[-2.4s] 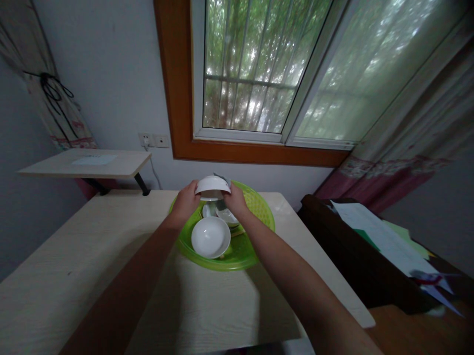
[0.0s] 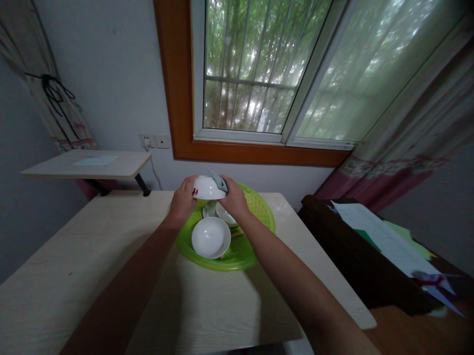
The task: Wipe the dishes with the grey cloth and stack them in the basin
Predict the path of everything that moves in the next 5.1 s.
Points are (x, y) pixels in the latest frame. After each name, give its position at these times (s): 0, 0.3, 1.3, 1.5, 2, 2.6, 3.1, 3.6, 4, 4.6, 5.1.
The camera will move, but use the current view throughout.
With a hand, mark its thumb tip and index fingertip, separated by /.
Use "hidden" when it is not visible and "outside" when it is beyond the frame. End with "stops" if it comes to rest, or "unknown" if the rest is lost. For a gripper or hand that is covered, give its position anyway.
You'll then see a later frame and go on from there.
grey cloth: (218, 180) (221, 180) (216, 184) (218, 184) (225, 181) (220, 187) (222, 186) (223, 184) (216, 185) (229, 183) (221, 187)
left hand: (191, 193)/(199, 178) (194, 195)/(200, 179) (191, 194)/(199, 183) (192, 194)/(199, 182) (201, 191)/(203, 182) (195, 195)/(201, 188) (197, 190)/(199, 182) (197, 194)/(201, 190) (193, 195)/(199, 190) (201, 192)/(201, 185) (196, 197)/(201, 190)
right hand: (218, 194)/(218, 177) (218, 195)/(215, 181) (219, 197)/(217, 182) (221, 196)/(217, 180) (223, 189)/(219, 183) (220, 200)/(217, 187) unknown

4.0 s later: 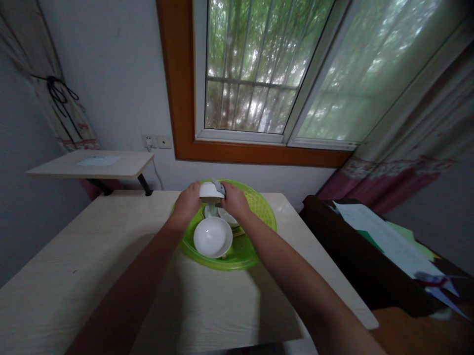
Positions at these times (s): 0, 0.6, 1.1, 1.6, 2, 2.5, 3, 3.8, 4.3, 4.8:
grey cloth: (218, 185) (231, 183) (223, 187) (226, 185) (225, 185) (226, 185) (230, 185) (213, 197) (208, 199) (208, 195)
left hand: (196, 195)/(201, 190) (203, 192)/(203, 186) (198, 197)/(203, 190) (200, 192)/(202, 185) (200, 195)/(204, 189) (203, 191)/(207, 185) (199, 182)/(203, 187) stops
right hand: (224, 197)/(220, 183) (227, 191)/(224, 188) (226, 197)/(220, 185) (227, 192)/(222, 188) (227, 194)/(222, 185) (226, 192)/(224, 189) (224, 183)/(225, 188) (202, 211)/(200, 198) (203, 220)/(208, 211) (204, 215)/(209, 202)

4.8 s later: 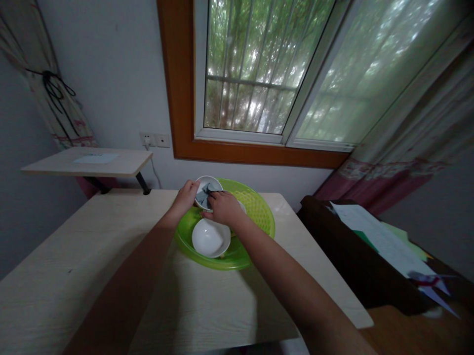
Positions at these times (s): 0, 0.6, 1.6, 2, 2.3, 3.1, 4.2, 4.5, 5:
right hand: (202, 215)/(208, 202) (195, 223)/(198, 200) (193, 224)/(197, 198) (196, 216)/(206, 191) (196, 214)/(209, 209) (198, 218)/(205, 192) (194, 219)/(201, 193) (197, 216)/(209, 195) (201, 212)/(204, 208)

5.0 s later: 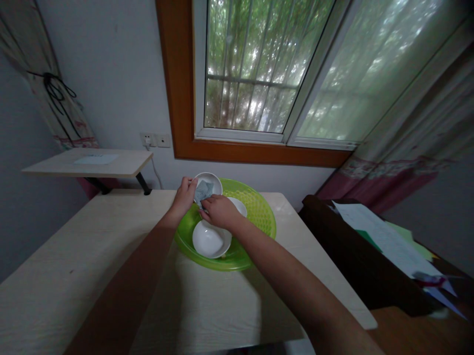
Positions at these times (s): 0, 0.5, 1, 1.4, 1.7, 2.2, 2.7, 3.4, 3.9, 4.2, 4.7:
grey cloth: (204, 192) (219, 189) (240, 183) (229, 187) (228, 186) (226, 184) (224, 182) (224, 182) (225, 181) stops
left hand: (195, 179)/(195, 182) (190, 176)/(192, 180) (191, 177)/(192, 180) (194, 178)/(196, 182) (199, 180)/(203, 183) (206, 197)/(206, 179) (200, 197)/(211, 182) (200, 195)/(206, 186) (202, 191)/(203, 180) stops
right hand: (201, 212)/(204, 208) (229, 181)/(230, 190) (252, 176)/(249, 183) (233, 179)/(230, 186) (216, 195)/(217, 191) (222, 194)/(219, 191) (226, 192)/(223, 190) stops

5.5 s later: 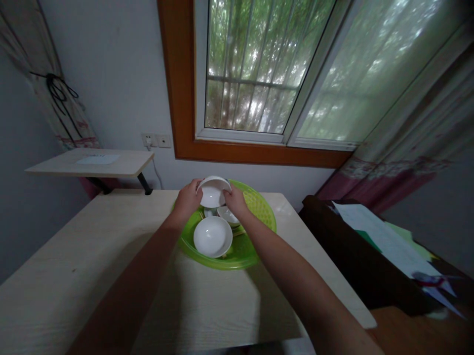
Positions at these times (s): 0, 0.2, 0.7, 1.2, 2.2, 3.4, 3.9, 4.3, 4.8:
white bowl with red pattern: (214, 192) (214, 191) (214, 192) (213, 192) (205, 195) (201, 201) (205, 203) (206, 202) (211, 204)
grey cloth: (225, 181) (225, 181) (224, 183) (226, 183) (231, 185) (236, 191) (240, 186) (240, 182) (236, 183)
small white bowl: (229, 215) (229, 215) (229, 215) (229, 215) (229, 215) (226, 204) (227, 187) (226, 184) (222, 187)
left hand: (201, 190)/(203, 182) (203, 192)/(203, 184) (200, 193)/(206, 182) (199, 192)/(204, 183) (191, 190)/(194, 185) (190, 193)/(194, 190) (191, 195)/(197, 186) (192, 194)/(196, 187) (197, 200)/(202, 192)
right hand: (225, 191)/(222, 188) (224, 192)/(222, 189) (225, 192)/(220, 189) (225, 193)/(221, 188) (236, 183)/(234, 185) (241, 200)/(240, 198) (242, 191)/(241, 187) (238, 188)/(236, 186) (235, 189)/(234, 187)

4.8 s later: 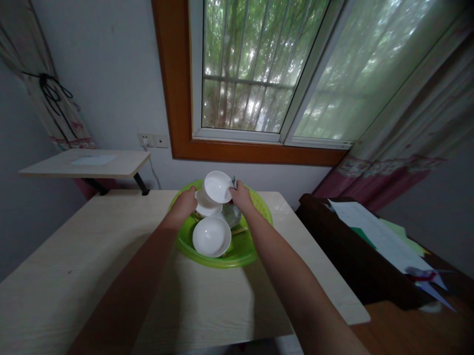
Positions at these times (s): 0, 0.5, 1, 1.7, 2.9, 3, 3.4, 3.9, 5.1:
white bowl with red pattern: (207, 203) (213, 209) (217, 209) (217, 209) hidden hidden hidden hidden hidden
grey cloth: (233, 182) (231, 183) (229, 183) (228, 182) (208, 192) (210, 190) (213, 192) (201, 197) (203, 192)
small white bowl: (218, 186) (216, 189) (214, 190) (207, 191) stops
left hand: (194, 200)/(199, 191) (202, 202)/(206, 193) (196, 182)/(202, 184) stops
right hand: (232, 189)/(231, 186) (230, 189)/(229, 187) (227, 190)/(226, 188) (225, 181)/(225, 187) (196, 217)/(196, 197) (195, 220)/(194, 196) (199, 216)/(206, 193) (197, 217)/(200, 207) (195, 220)/(196, 199)

